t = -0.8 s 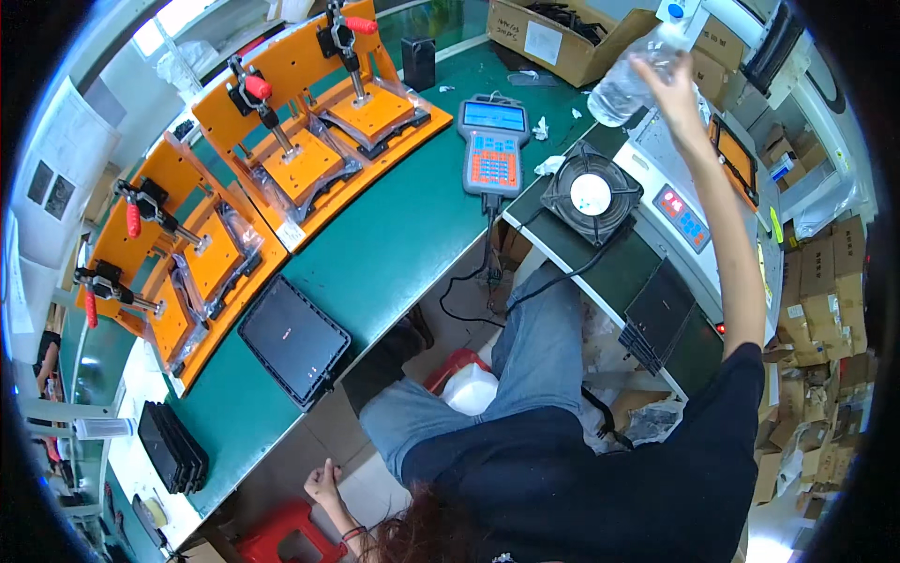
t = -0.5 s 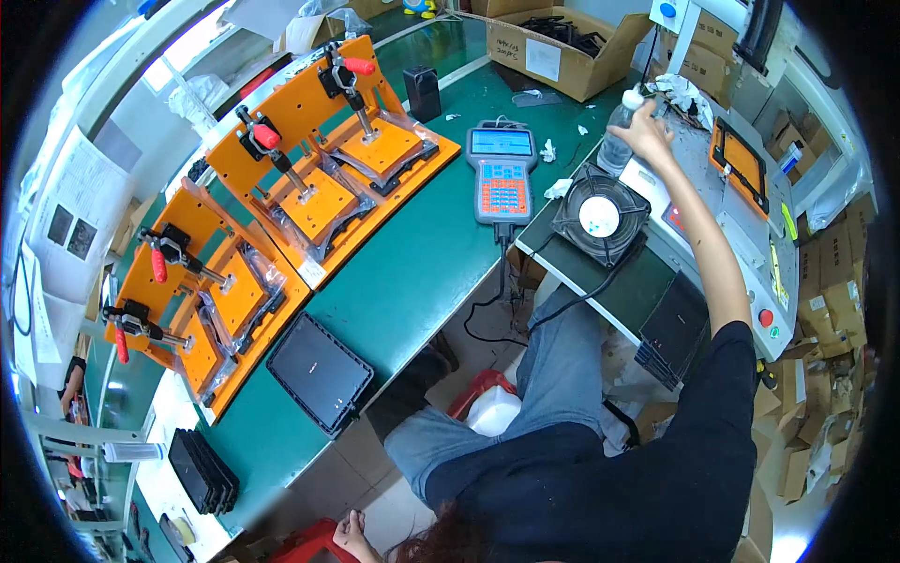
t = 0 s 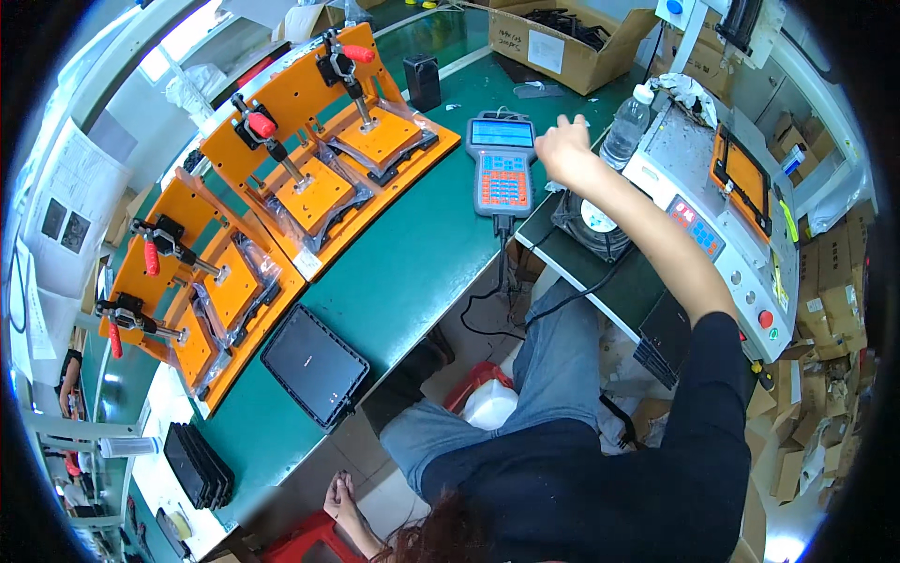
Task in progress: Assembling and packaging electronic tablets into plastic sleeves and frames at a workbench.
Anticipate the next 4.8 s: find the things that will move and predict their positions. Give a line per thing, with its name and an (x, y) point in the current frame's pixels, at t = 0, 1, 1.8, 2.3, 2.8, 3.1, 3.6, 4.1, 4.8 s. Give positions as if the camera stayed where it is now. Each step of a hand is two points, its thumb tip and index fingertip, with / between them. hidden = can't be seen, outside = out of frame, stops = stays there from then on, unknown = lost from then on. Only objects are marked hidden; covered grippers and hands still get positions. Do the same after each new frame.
crumpled white tissue: (533, 227) (424, 366) (489, 462) (456, 405) (443, 453) (460, 456) (482, 414) (432, 390) (476, 348)
left hand: (335, 480)/(341, 478) (362, 407)/(422, 357) (390, 452)/(463, 421) (364, 431)/(452, 420) (384, 430)/(475, 432) (406, 445)/(478, 453) (395, 419)/(460, 423) (390, 412)/(455, 382) (422, 388)/(486, 360)
right hand: (555, 163)/(552, 142) (445, 403)/(433, 378) (503, 463)/(480, 455) (473, 401)/(455, 387) (457, 453)/(457, 436) (475, 461)/(478, 442) (491, 413)/(508, 406) (458, 408)/(439, 392) (489, 372)/(479, 355)

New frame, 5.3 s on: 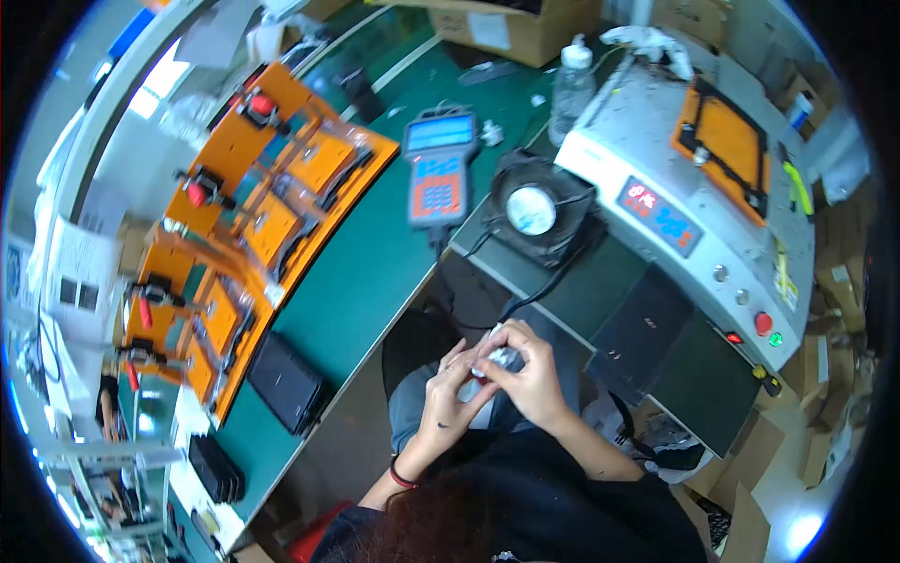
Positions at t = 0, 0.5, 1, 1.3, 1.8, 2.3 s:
crumpled white tissue: (492, 362) (506, 371) (436, 115) hidden hidden hidden
left hand: (492, 382)/(484, 349) (499, 369)/(517, 357) (343, 349)/(383, 309) (348, 355)/(378, 318) (496, 357)/(570, 313) (749, 144)/(700, 49)
right hand: (478, 360)/(487, 352) (531, 381)/(518, 358) (481, 123)/(464, 100) (491, 121)/(499, 109) (500, 431)/(492, 361) (728, 529)/(751, 498)

